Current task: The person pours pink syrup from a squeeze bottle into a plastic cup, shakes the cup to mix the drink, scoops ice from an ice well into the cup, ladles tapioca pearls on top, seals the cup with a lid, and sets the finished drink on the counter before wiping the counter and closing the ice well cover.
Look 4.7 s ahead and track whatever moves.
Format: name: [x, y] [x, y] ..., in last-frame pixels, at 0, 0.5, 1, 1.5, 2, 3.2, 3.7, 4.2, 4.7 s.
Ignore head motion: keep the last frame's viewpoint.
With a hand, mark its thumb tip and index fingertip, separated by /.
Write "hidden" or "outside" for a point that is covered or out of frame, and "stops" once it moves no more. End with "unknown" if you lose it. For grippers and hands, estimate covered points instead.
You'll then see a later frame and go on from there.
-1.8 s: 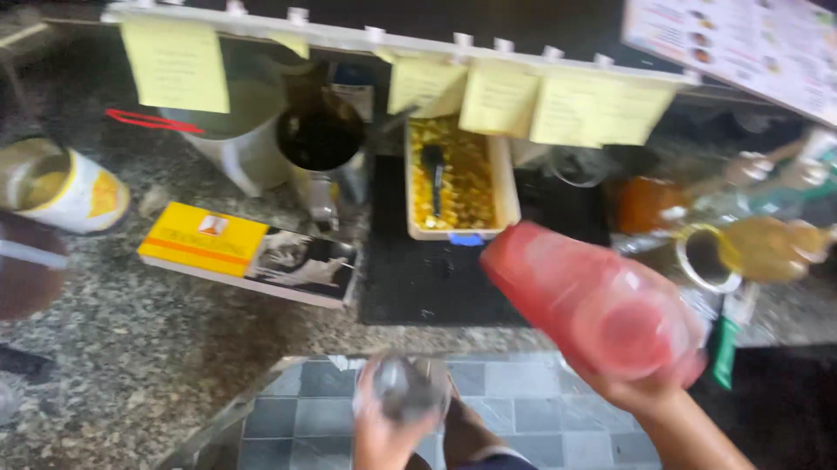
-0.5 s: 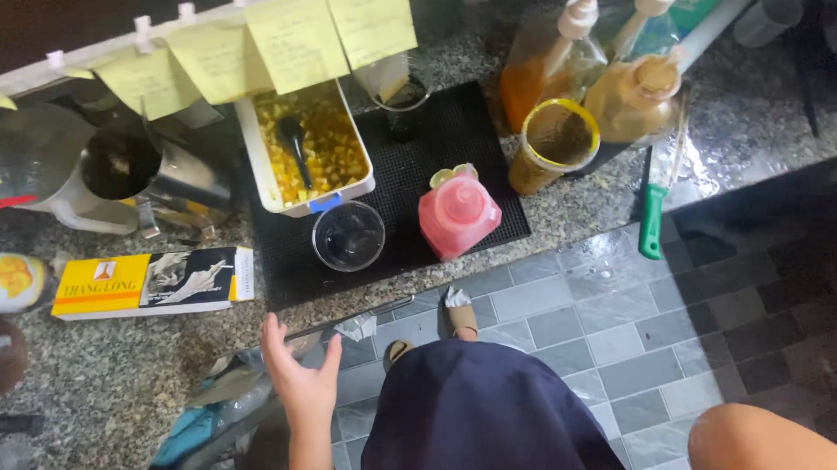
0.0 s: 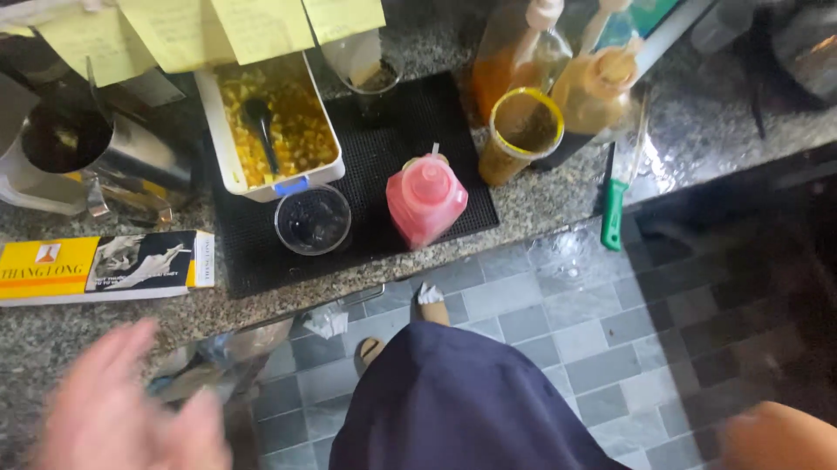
pink syrup squeeze bottle: [425, 202] [425, 202] [524, 290] [533, 291] [520, 275] [517, 272] [605, 246] [727, 134] [746, 156]
clear printed plastic cup: [314, 219] [314, 219] [314, 219] [314, 219] [314, 219] [418, 331] outside outside outside
left hand: [213, 337]/[140, 303] outside [575, 317]/[513, 259] [569, 300]/[537, 258] [551, 311]/[512, 256] [428, 332]/[386, 274] [420, 382]/[487, 372] [495, 422]/[531, 381] outside/[507, 344]

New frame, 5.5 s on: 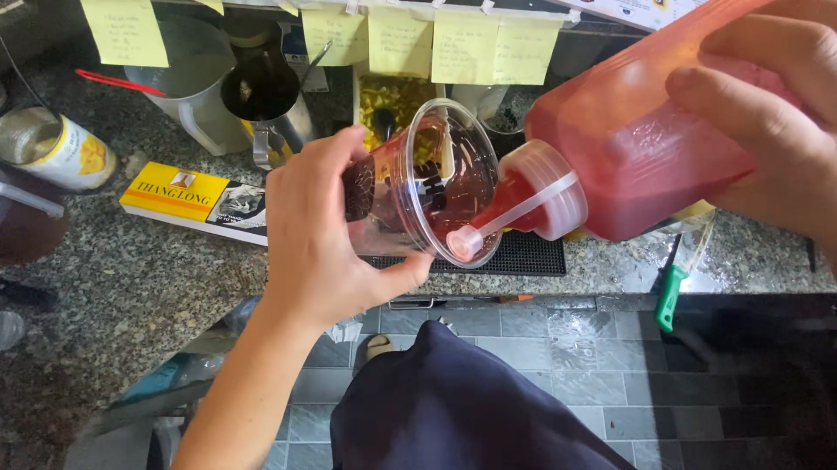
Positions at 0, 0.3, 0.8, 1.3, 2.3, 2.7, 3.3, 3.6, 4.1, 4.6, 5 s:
pink syrup squeeze bottle: [660, 137] [645, 144] [637, 145] [662, 132] [661, 129] hidden [408, 185] [431, 194] [434, 201] [422, 195] [422, 195]
clear printed plastic cup: [421, 187] [423, 184] [423, 170] [445, 177] [459, 281] [409, 212] [315, 242] [301, 242] [290, 190] [324, 221] [332, 231]
left hand: [424, 246]/[361, 136] [434, 234]/[369, 142] [445, 205]/[360, 137] [454, 252]/[382, 147] [393, 303]/[465, 263] [415, 291]/[404, 162] [386, 247]/[284, 190] [363, 238]/[260, 204] [358, 254]/[282, 169] [309, 246]/[329, 190] [310, 242]/[339, 202]
right hand: [677, 161]/[677, 81] [666, 176]/[680, 71] [649, 180]/[673, 64] [666, 160]/[685, 52] [639, 157]/[665, 40] [581, 166]/[629, 10] [501, 220]/[524, 93] [443, 229]/[482, 157] [434, 234]/[488, 174] [467, 183]/[488, 141] [452, 180]/[466, 143]

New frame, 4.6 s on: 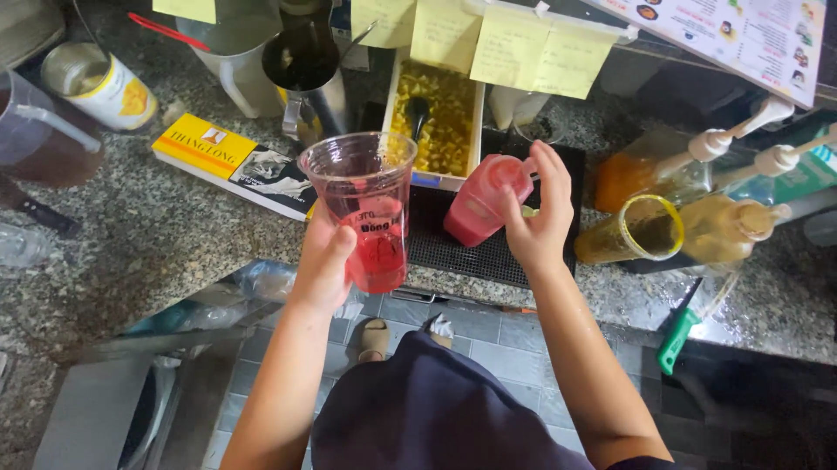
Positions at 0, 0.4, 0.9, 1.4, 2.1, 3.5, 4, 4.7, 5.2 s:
clear printed plastic cup: [366, 209] [374, 219] [406, 199] [424, 209] [450, 205] [448, 217] [446, 221] [444, 226] [448, 220]
left hand: [345, 231]/[370, 176] [345, 226]/[377, 190] [415, 258]/[377, 175] [414, 254]/[365, 170] [389, 258]/[388, 182] [402, 243]/[397, 191] [391, 223]/[397, 188] [378, 222]/[398, 198] [387, 246]/[387, 187]
right hand: [507, 189]/[538, 148] [492, 183]/[514, 147] [488, 231]/[505, 149] [470, 247]/[509, 111] [511, 241]/[542, 109] [505, 270]/[525, 139] [489, 282]/[506, 173] [485, 276]/[506, 174] [490, 273]/[503, 168]

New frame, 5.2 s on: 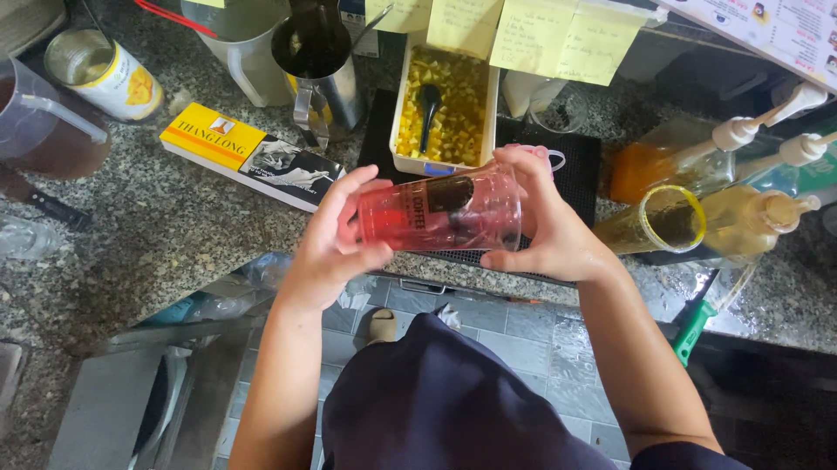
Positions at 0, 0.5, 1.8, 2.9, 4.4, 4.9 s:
clear printed plastic cup: [442, 211] [443, 216] [661, 289] [720, 323] [740, 315] [715, 314]
left hand: [379, 242]/[377, 178] [395, 251]/[390, 193] [601, 286]/[611, 242] [641, 329]/[677, 272] [676, 284]/[685, 241] [654, 264]/[654, 255]
right hand: [486, 264]/[498, 155] [495, 254]/[506, 140] [703, 374]/[781, 268] [749, 404]/[808, 311] [745, 418]/outside [778, 426]/[833, 309]

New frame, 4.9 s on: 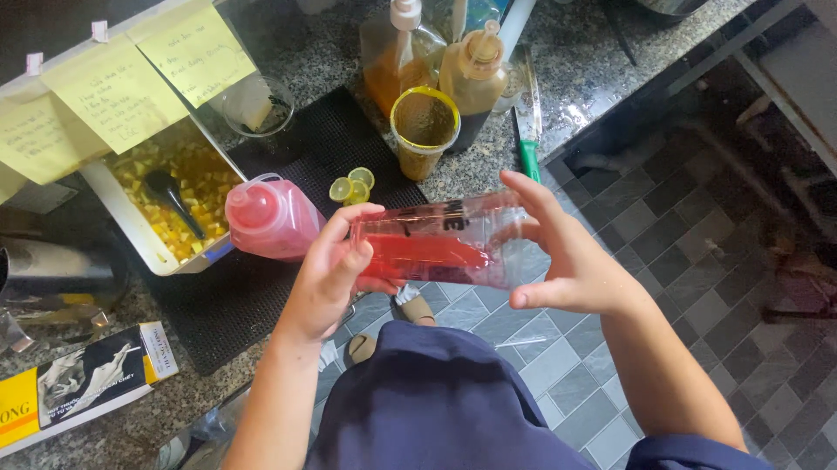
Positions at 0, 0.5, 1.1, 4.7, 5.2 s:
clear printed plastic cup: [438, 243] [421, 234] [146, 407] outside outside
left hand: [364, 243]/[382, 214] [348, 257]/[416, 267] outside/[140, 392] outside outside
right hand: [516, 308]/[505, 174] [454, 323]/[474, 168] outside/[115, 369] unknown

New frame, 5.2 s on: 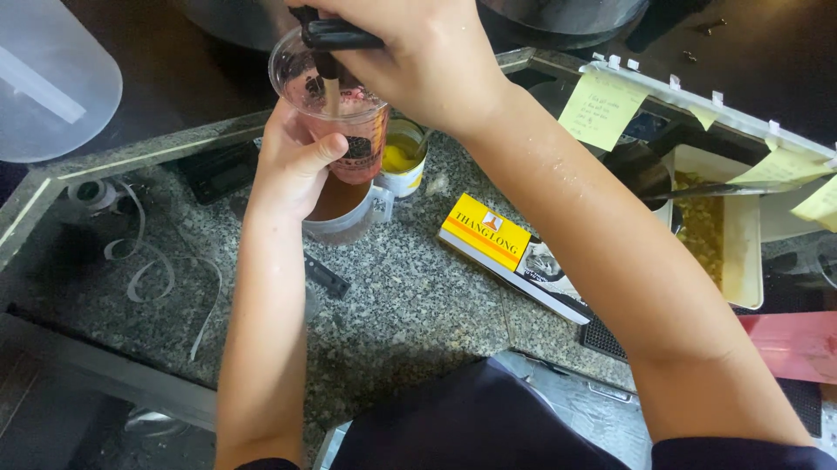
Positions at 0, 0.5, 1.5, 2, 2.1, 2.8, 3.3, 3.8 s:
clear printed plastic cup: [340, 107] [336, 109] [344, 109] [228, 98] [212, 91] [172, 68] [86, 174] outside
black dispenser tap lever: [343, 34] [338, 34] [333, 5] hidden hidden hidden hidden hidden
left hand: [345, 143]/[336, 66] [340, 147]/[329, 67] [354, 151]/[325, 75] [250, 116]/[196, 57] [238, 101]/[179, 52] [173, 49]/[120, 17] [134, 183]/[27, 159] outside
right hand: [349, 42]/outside [327, 82]/[311, 3] outside [488, 226]/[485, 199] [504, 259]/[499, 239] [568, 297]/[560, 287] [521, 261]/[509, 250] [217, 434]/[200, 422]

